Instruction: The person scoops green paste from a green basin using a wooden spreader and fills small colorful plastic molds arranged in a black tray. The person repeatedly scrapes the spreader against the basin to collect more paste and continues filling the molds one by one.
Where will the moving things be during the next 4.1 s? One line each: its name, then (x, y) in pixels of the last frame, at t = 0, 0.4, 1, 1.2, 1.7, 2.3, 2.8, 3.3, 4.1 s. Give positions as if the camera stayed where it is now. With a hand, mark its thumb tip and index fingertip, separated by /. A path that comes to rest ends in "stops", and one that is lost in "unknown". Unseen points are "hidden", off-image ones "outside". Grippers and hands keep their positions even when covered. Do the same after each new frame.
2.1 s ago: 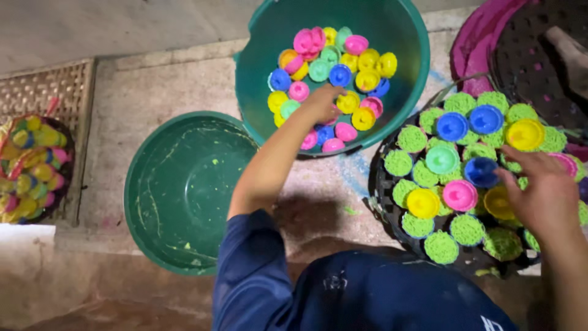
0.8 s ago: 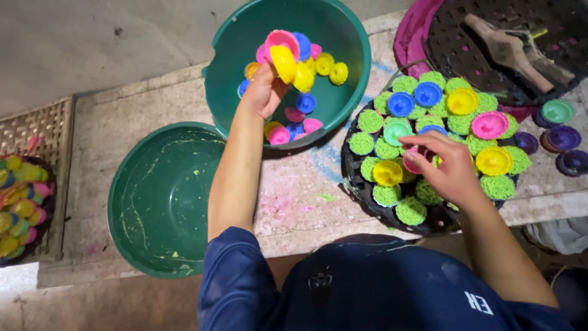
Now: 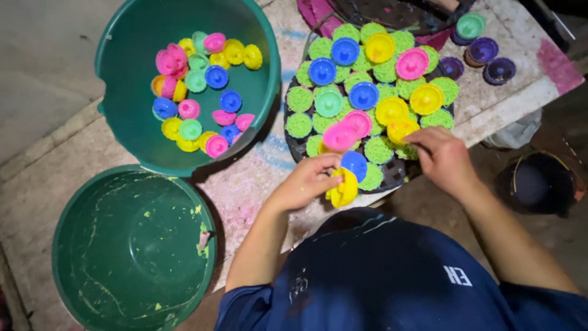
pink plastic mold: (340, 136) (357, 123) (357, 123) (355, 124) (429, 127) (437, 124) stops
blue plastic mold: (353, 166) (365, 171) (366, 163) stops
yellow plastic mold: (343, 188) (361, 201) (339, 186) (328, 192) (317, 191) (306, 142) (314, 132) (319, 137) (319, 132)
left hand: (342, 180)/(349, 170) (357, 191)/(364, 177) (329, 183)/(340, 164) (318, 186)/(326, 166) (311, 185)/(315, 164) (297, 143)/(289, 139) (302, 130)/(294, 130) (303, 133)/(299, 138) (282, 122)/(261, 107)
right hand: (418, 147)/(411, 138) (411, 158)/(411, 146) (385, 148)/(372, 130) (365, 134)/(351, 126) (447, 119)/(451, 99) (340, 112)/(332, 104) (338, 158)/(333, 147) (334, 110)/(329, 103) (315, 108)/(313, 104)

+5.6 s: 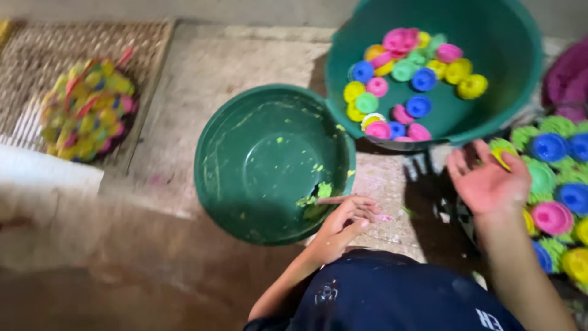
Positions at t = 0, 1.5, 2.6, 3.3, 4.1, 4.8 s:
wooden dough press with brass nozzle: hidden outside outside (575, 173) outside outside
yellow plastic mold: (503, 157) (472, 150) stops
left hand: (367, 225)/(373, 205) (478, 270)/(471, 249) (479, 111)/(496, 129) (470, 109)/(479, 129) (499, 148)/(498, 151) (487, 206)/(512, 190)
right hand: (509, 154)/(478, 143) outside outside outside outside outside

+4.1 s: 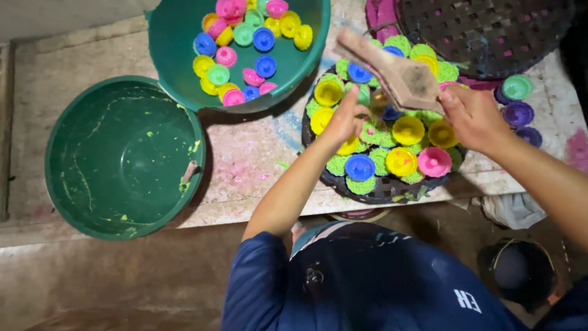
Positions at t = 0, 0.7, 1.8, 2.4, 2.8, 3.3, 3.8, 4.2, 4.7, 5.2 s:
wooden dough press with brass nozzle: (411, 83) (484, 106) (519, 113) (257, 269) (131, 290) (81, 217) (58, 233) (52, 239) (28, 238) (17, 218)
wooden spreader: (189, 174) (189, 174) (189, 174) (189, 174) (189, 174) (189, 174) (168, 174) (166, 161) (167, 185) (161, 191)
left hand: (354, 87)/(361, 89) (354, 145)/(366, 125) (354, 138)/(366, 101) (251, 292)/(253, 262) (70, 323)/(67, 287) (103, 230)/(107, 220) (80, 219)/(50, 214) (72, 225)/(35, 223) (51, 222)/(3, 224) (31, 210)/outside
right hand: (446, 93)/(447, 112) (504, 147)/(466, 150) (516, 162)/(483, 161) (283, 269)/(275, 227) (158, 271)/(163, 246) (107, 157)/(71, 138) (175, 159)/(181, 157) (179, 153)/(189, 153) (170, 194)/(174, 187) (165, 184)/(168, 182)

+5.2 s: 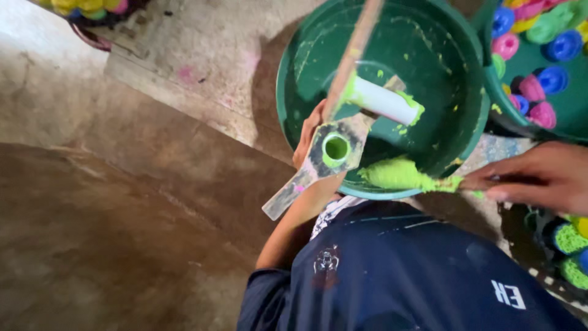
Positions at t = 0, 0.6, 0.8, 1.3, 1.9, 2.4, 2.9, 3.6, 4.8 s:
wooden dough press with brass nozzle: (338, 133) (361, 140) (357, 131) (358, 115) (333, 85) (370, 107) outside outside outside
wooden spreader: (432, 182) (390, 157) (391, 146) (382, 126) (370, 115) (409, 161) stops
left hand: (351, 133)/(327, 106) (372, 166)/(370, 132) (358, 151)/(352, 112) (361, 138)/(355, 90) (348, 100)/(334, 73) (376, 143)/(381, 122) outside outside outside
right hand: (482, 192)/(459, 183) (439, 173)/(428, 163) (461, 163)/(458, 150) (444, 142)/(446, 139) (391, 137)/(387, 116) (456, 166)/(448, 136) outside outside outside

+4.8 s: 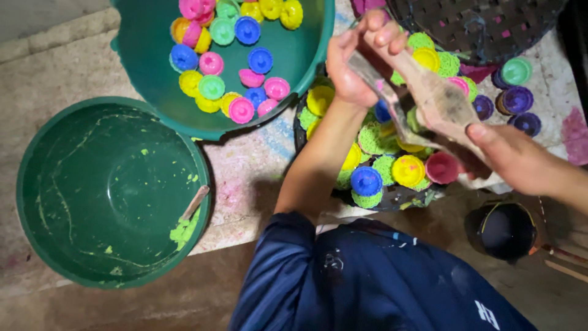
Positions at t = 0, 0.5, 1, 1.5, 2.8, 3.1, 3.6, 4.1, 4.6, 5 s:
wooden dough press with brass nozzle: (439, 109) (448, 101) (438, 109) (431, 81) (436, 70) (433, 77) (476, 80) (446, 111) (440, 107) (460, 99)
left hand: (348, 33)/(373, 30) (374, 116)/(374, 82) (334, 30)/(396, 9) (340, 17)/(356, 32) outside/(366, 11) (374, 27)/(403, 30) (405, 113)/(401, 68) (390, 34)/(390, 58) (384, 32)/(383, 54) (401, 18)/(401, 41)
right hand: (468, 127)/(458, 161) (492, 129)/(455, 147) (483, 115)/(453, 144) (457, 95)/(463, 132) (466, 84)/(465, 110) (465, 99)/(462, 123) (508, 103)/(487, 140) (482, 127)/(477, 151) (470, 124)/(470, 139) (493, 117)/(496, 132)

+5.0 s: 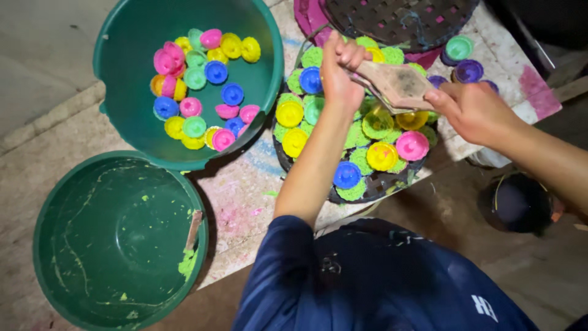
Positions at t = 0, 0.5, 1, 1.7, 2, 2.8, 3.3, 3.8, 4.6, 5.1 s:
wooden dough press with brass nozzle: (402, 87) (423, 80) (354, 166) outside outside outside outside outside outside outside
wooden spreader: (193, 234) (193, 234) (193, 234) (193, 234) (193, 241) (194, 261) (189, 282) (192, 267) (190, 243) (186, 239)
left hand: (332, 34)/(338, 53) (354, 86)/(352, 82) (355, 177)/(356, 153) outside outside outside/(132, 328) (141, 320)/(133, 315) (144, 319)/(134, 313) (129, 325)/(119, 319) outside
right hand: (433, 95)/(445, 107) (455, 92)/(458, 112) (412, 180)/(405, 152) outside (101, 315)/(88, 308) (203, 256)/(206, 247) (193, 276)/(200, 274) (195, 264)/(190, 260) (200, 239)/(191, 242) (183, 232)/(192, 219)

